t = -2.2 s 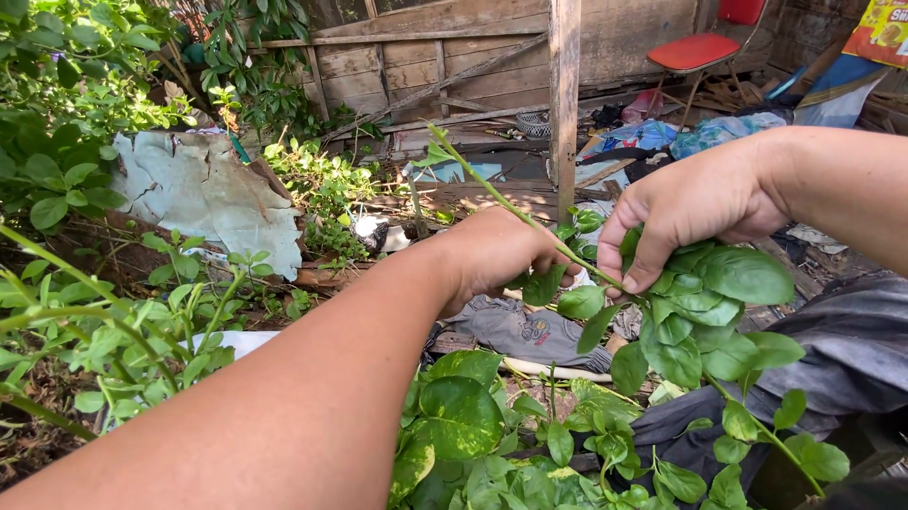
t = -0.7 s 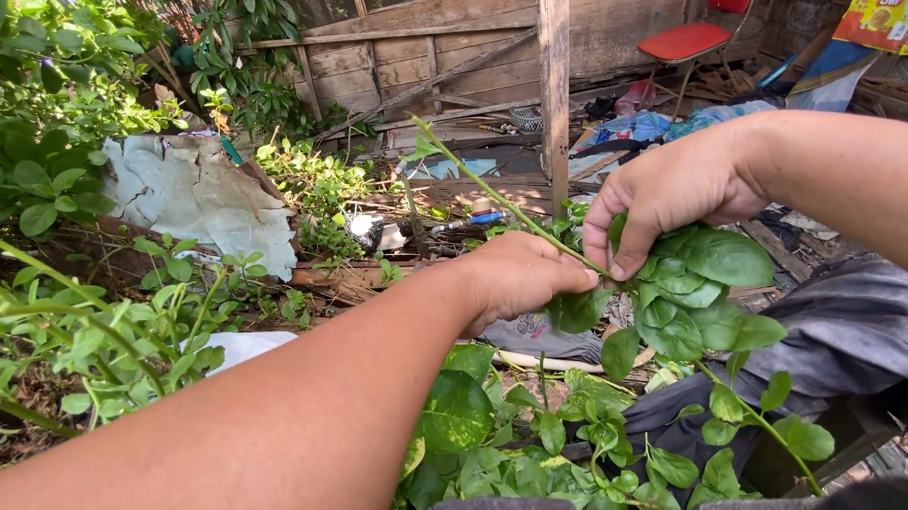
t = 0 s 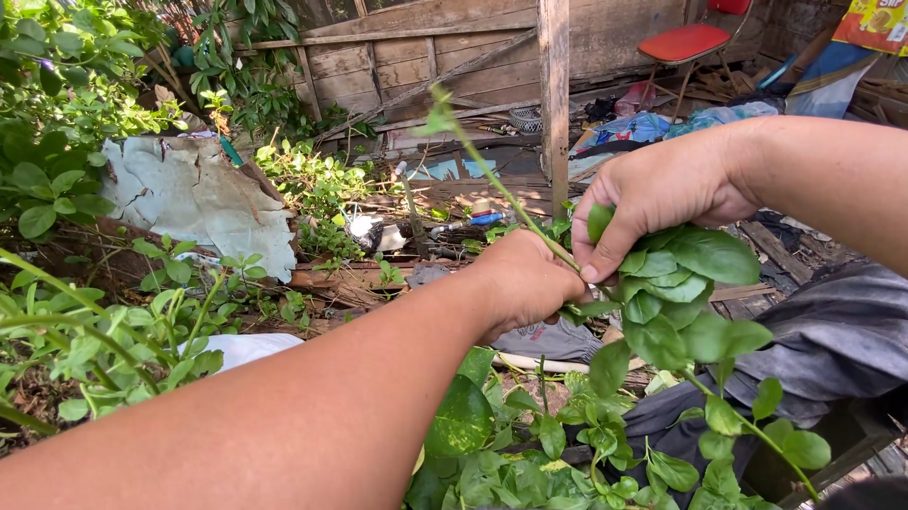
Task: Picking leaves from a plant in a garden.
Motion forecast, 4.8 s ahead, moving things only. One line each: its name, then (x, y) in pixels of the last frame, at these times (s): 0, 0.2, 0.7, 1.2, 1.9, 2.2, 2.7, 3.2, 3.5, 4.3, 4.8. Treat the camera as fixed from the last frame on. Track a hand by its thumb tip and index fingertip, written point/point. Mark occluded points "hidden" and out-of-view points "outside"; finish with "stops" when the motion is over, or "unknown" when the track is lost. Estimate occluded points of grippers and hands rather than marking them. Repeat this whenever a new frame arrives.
large bunch of picked leaves: (681, 266) (682, 267) (677, 264) (677, 268) (677, 259) (715, 214) (728, 269) (731, 288) (719, 286) (731, 286) (728, 279)
small handful of picked leaves: (579, 312) (583, 315) (576, 319) (544, 348) (555, 315) (554, 315) (558, 313) (561, 315) (565, 315) (555, 314) (551, 309)
left hand: (591, 292)/(584, 297) (596, 298)/(584, 305) (608, 303)/(585, 302) (573, 322)/(554, 310) (615, 288)/(598, 301) (616, 294)/(601, 305) (618, 299)/(593, 301) (615, 302)/(592, 298) (619, 288)/(605, 296) (607, 283)/(592, 289) (607, 283)/(587, 287)
right hand: (584, 282)/(594, 279) (584, 281)/(593, 277) (581, 278)/(591, 278) (582, 278)/(593, 278) (588, 262)/(589, 263) (635, 214)/(631, 209) (630, 295)/(613, 298) (636, 311)/(635, 309) (643, 304)/(632, 311) (655, 268)/(653, 275) (647, 301)/(631, 299)

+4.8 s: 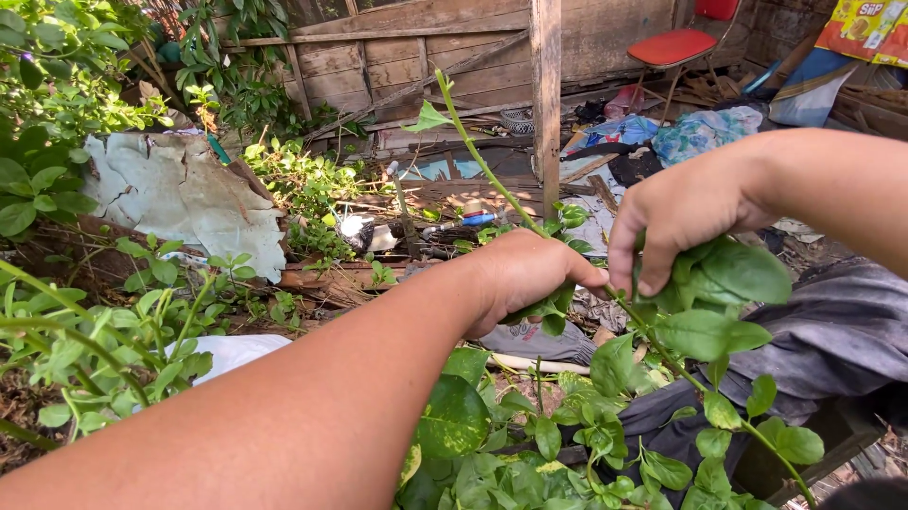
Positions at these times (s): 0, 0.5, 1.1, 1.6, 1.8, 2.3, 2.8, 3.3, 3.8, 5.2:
long green vine stem: (610, 289) (640, 281) (607, 267) (629, 278) (633, 287) (641, 286) (656, 287) (635, 292) (670, 265) (647, 274)
large bunch of picked leaves: (724, 278) (778, 297) (744, 298) (758, 302) (760, 294) (798, 318) (807, 320) (831, 331) (822, 338) (847, 368)
small handful of picked leaves: (548, 307) (577, 305) (554, 310) (578, 309) (573, 311) (572, 312) (656, 369) (630, 345) hidden hidden
left hand: (604, 281)/(583, 286) (625, 270)/(600, 271) (610, 273)/(602, 273) (625, 278)/(624, 275) (623, 279)/(623, 277) (629, 272)/(618, 280) (671, 332)/(657, 335) (666, 339)/(642, 337) (653, 331)/(647, 318) (679, 297)/(667, 298)
right hand: (643, 299)/(627, 297) (708, 338)/(678, 346) (685, 332)/(672, 339) (700, 326)/(676, 331) (700, 306)/(694, 318) (675, 340)/(694, 338) (698, 330)/(699, 325) (725, 365)/(706, 367) (739, 370)/(715, 374) (778, 416)/(754, 421)

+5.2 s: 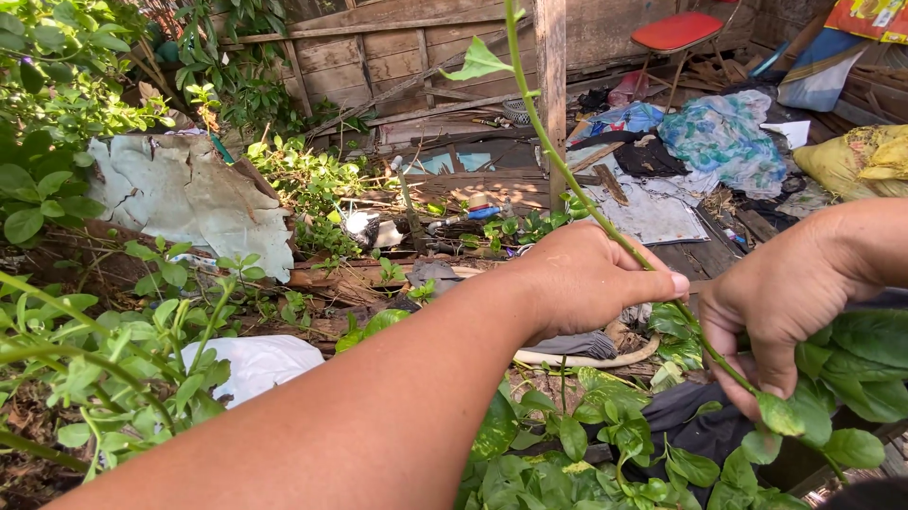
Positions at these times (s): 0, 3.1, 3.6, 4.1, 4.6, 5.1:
long green vine stem: (650, 269) (656, 276) (649, 271) (621, 265) (631, 267) (633, 267)
large bunch of picked leaves: (856, 363) hidden hidden (828, 369) (838, 396) (853, 385)
left hand: (683, 293)/(671, 294) (686, 302)/(671, 306) (669, 280)/(659, 284) (620, 246)/(594, 268) (628, 253)/(602, 271) (634, 252)/(605, 272)

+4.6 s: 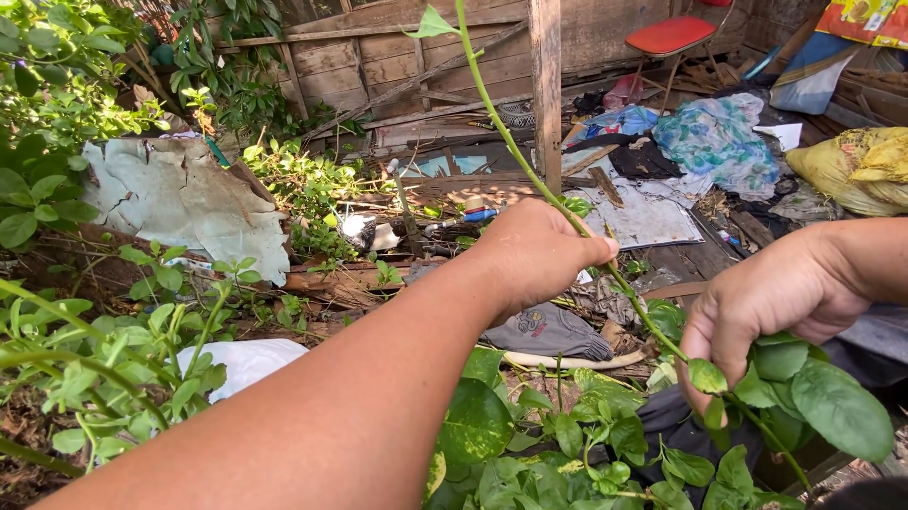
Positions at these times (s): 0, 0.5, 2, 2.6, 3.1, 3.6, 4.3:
large bunch of picked leaves: (816, 394) (831, 383) (814, 357) (830, 370) (827, 380) (827, 379) (748, 344)
left hand: (612, 255)/(587, 274) (618, 254)/(590, 274) (607, 262)/(568, 288) (611, 263)/(573, 290) (607, 260)/(573, 285) (610, 263)/(576, 286) (620, 256)/(604, 304)
right hand: (739, 394)/(707, 415) (733, 396)/(720, 407) (692, 390)/(705, 375) (744, 402)/(726, 395) (743, 408)/(730, 422) (747, 414)/(740, 425) (686, 402)/(687, 397)

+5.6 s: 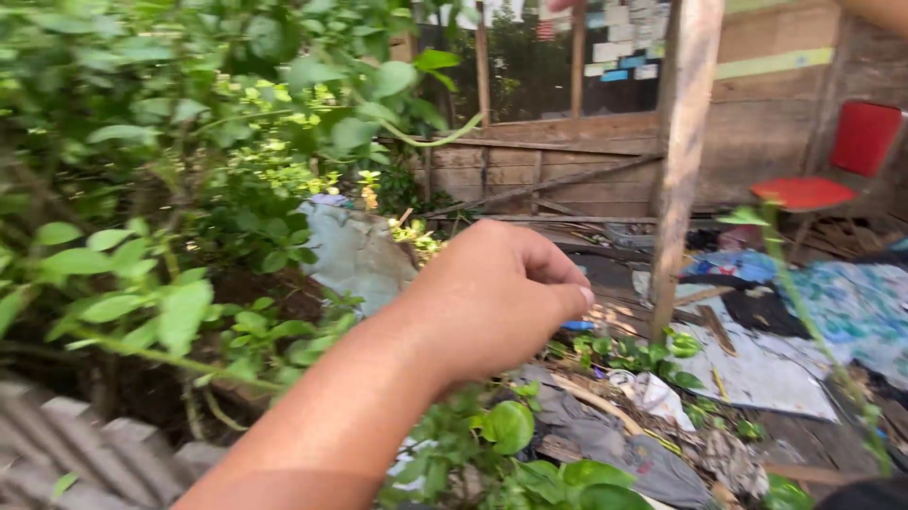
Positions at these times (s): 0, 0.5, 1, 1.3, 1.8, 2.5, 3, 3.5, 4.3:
leafy shrub branch: (376, 116) (376, 116) (370, 145) (372, 187) (353, 168) (370, 191) (339, 220) (359, 242) (379, 253)
few small plucked leaves: hidden hidden hidden (473, 179) (473, 179) (473, 179) (460, 225) (463, 282) (476, 286)
left hand: (581, 303)/(576, 302) (547, 328)/(546, 325) (356, 177)/(375, 165) (341, 206)/(348, 210) (361, 203)/(365, 217) (342, 236)/(341, 248) (382, 241)/(400, 250) (398, 286)/(394, 286) (424, 283)/(419, 291)

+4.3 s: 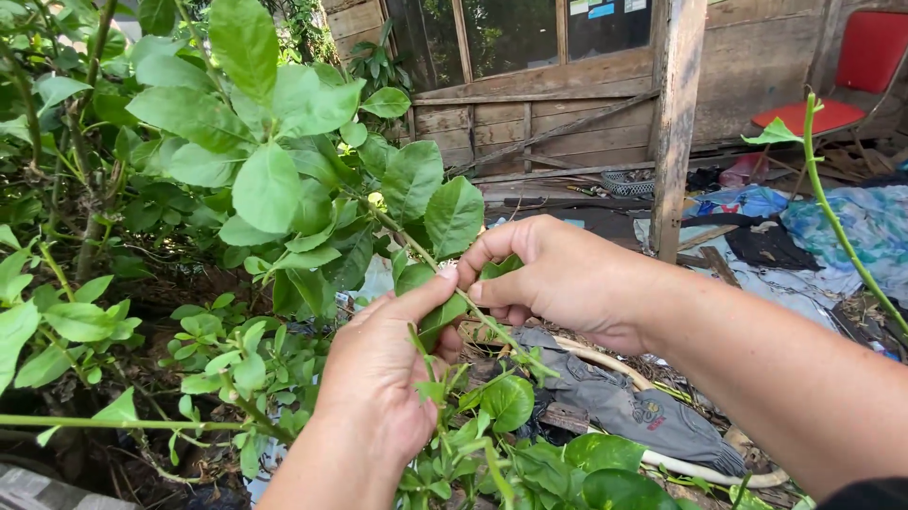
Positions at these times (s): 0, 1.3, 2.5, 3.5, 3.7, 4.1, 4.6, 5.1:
leafy shrub branch: (397, 229) (407, 222) (397, 239) (396, 232) (394, 231) (385, 235) stops
few small plucked leaves: (499, 268) (479, 270) (440, 339) (445, 331) (441, 332) (454, 328) (460, 327) (461, 330)
left hand: (446, 273)/(441, 282) (447, 279)/(450, 287) (402, 262)/(407, 271) (410, 267)/(415, 244) (413, 247)/(421, 247) (403, 250)/(415, 256) (394, 246)/(410, 246) (392, 255)/(409, 257)
right hand: (466, 298)/(456, 300) (460, 256)/(451, 260) (441, 288)/(424, 285) (437, 282)/(438, 284) (431, 297)/(437, 295) (440, 273)/(415, 292) (444, 284)/(416, 296) (443, 299)/(410, 303)

